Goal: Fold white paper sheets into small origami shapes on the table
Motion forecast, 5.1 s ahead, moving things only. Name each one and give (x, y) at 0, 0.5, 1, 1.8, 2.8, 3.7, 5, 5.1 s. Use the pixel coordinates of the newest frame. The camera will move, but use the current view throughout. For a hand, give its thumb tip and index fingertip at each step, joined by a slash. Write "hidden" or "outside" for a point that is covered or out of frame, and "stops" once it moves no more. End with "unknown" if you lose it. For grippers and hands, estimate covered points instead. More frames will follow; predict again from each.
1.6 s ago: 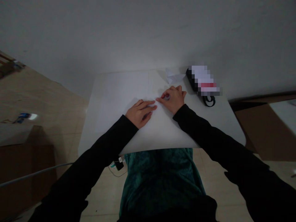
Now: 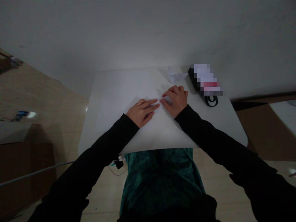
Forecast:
left hand: (152, 114)/(160, 106) (152, 113)/(160, 106) (140, 111)/(154, 104) (145, 108)/(149, 107) (155, 107)/(150, 104) (155, 104)/(149, 101) (154, 100)/(148, 98) (154, 100)/(148, 99)
right hand: (162, 100)/(163, 98) (165, 117)/(157, 113) (167, 105)/(160, 111) (167, 106)/(160, 110) (166, 108)/(158, 110) (162, 119)/(154, 113) stops

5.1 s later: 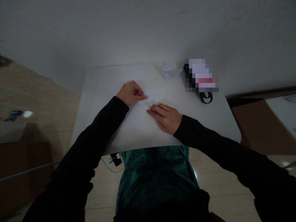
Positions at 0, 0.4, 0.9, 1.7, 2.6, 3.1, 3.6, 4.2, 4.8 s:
white paper folded into a hat shape: (150, 98) (150, 97) (148, 99) (145, 100) (147, 99) (147, 94) (140, 97) (149, 94) (151, 97)
left hand: (148, 97)/(142, 96) (148, 97)/(142, 96) (145, 95)/(142, 94) (150, 123)/(151, 113) (151, 108)/(145, 109) (147, 105)/(144, 102) (132, 90)/(134, 91) (149, 104)/(144, 87) (150, 104)/(146, 91)
right hand: (158, 118)/(147, 112) (158, 120)/(147, 111) (156, 108)/(146, 111) (157, 105)/(146, 110) (158, 105)/(150, 110) (151, 101)/(145, 101) (152, 102)/(146, 102) (153, 101)/(155, 86) (156, 98)/(157, 92)

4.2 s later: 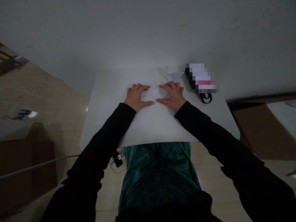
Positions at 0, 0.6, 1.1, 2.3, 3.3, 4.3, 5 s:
white paper folded into a hat shape: (153, 95) (155, 97) (155, 98) (157, 100) (157, 98) (155, 97) (151, 95)
left hand: (153, 104)/(149, 89) (153, 104)/(151, 92) (152, 100)/(153, 98) (153, 107)/(157, 97) (145, 103)/(154, 92) (140, 98)/(145, 93) (145, 94)/(147, 94)
right hand: (156, 101)/(158, 87) (160, 99)/(160, 93) (159, 98)/(156, 98) (163, 104)/(156, 98) (174, 100)/(170, 102) (172, 94)/(170, 99) (158, 100)/(155, 96)

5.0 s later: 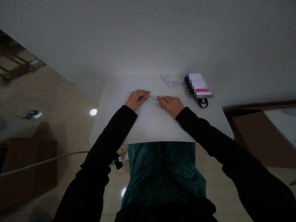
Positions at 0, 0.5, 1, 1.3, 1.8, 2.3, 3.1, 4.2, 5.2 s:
white paper folded into a hat shape: (154, 99) (161, 84) (156, 103) (158, 108) (157, 109) (160, 111) (159, 113) (156, 109) (151, 99)
left hand: (149, 97)/(151, 98) (152, 94)/(149, 85) (152, 105)/(153, 99) (154, 105)/(153, 101) (151, 105)/(152, 105) (157, 119)/(159, 106) (157, 116)/(159, 108) (145, 101)/(139, 106) (149, 92)/(140, 79)
right hand: (161, 103)/(158, 99) (160, 91)/(161, 91) (159, 98)/(161, 95) (159, 106)/(163, 104) (163, 104)/(162, 105) (164, 106)/(162, 107) (163, 111)/(156, 104) (169, 110)/(167, 105) (153, 97)/(156, 100)

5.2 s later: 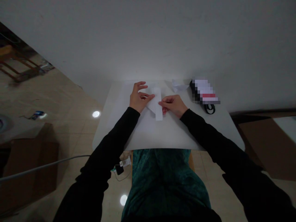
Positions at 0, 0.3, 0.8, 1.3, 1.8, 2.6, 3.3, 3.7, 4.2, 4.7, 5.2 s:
white paper folded into a hat shape: (155, 104) (165, 93) (160, 96) (160, 97) (162, 94) (160, 98) (159, 100) (160, 99) (155, 92) stops
left hand: (153, 96)/(145, 84) (157, 98)/(151, 96) (156, 100)/(153, 94) (156, 101)/(155, 97) (159, 98)/(157, 96) (163, 101)/(159, 97) (163, 106)/(158, 101) (161, 104)/(157, 98) (157, 99)/(156, 99) (161, 98)/(155, 96) (164, 102)/(162, 99)
right hand: (158, 102)/(161, 104) (162, 97)/(165, 101) (166, 95)/(165, 101) (173, 92)/(166, 98) (171, 95)/(174, 87) (168, 99)/(169, 94) (166, 101)/(167, 96) (168, 99)/(169, 93) (165, 101)/(167, 100) (164, 102)/(167, 102) (165, 100)/(169, 101)

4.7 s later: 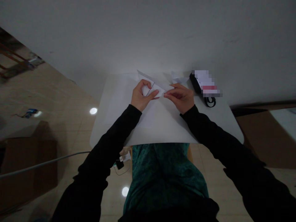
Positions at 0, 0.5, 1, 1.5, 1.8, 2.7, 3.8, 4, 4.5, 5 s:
white paper folded into a hat shape: (152, 87) (153, 85) (153, 87) (157, 90) (164, 91) (165, 91) (163, 88) (163, 86) (166, 84) (168, 78)
left hand: (160, 91)/(154, 89) (163, 95)/(161, 93) (166, 97)/(160, 95) (162, 97)/(160, 88) (161, 105)/(159, 88) (153, 96)/(150, 94) (149, 88)/(141, 81) (149, 86)/(143, 84) (148, 82)/(146, 81) (154, 87)/(151, 86)
right hand: (164, 96)/(166, 96) (164, 93)/(169, 95) (166, 92)/(175, 80) (167, 91)/(171, 88) (174, 87)/(176, 83) (175, 88)/(177, 84) (174, 86)/(179, 79) (176, 83)/(182, 78) (178, 84)/(180, 84) (180, 80)/(180, 83)

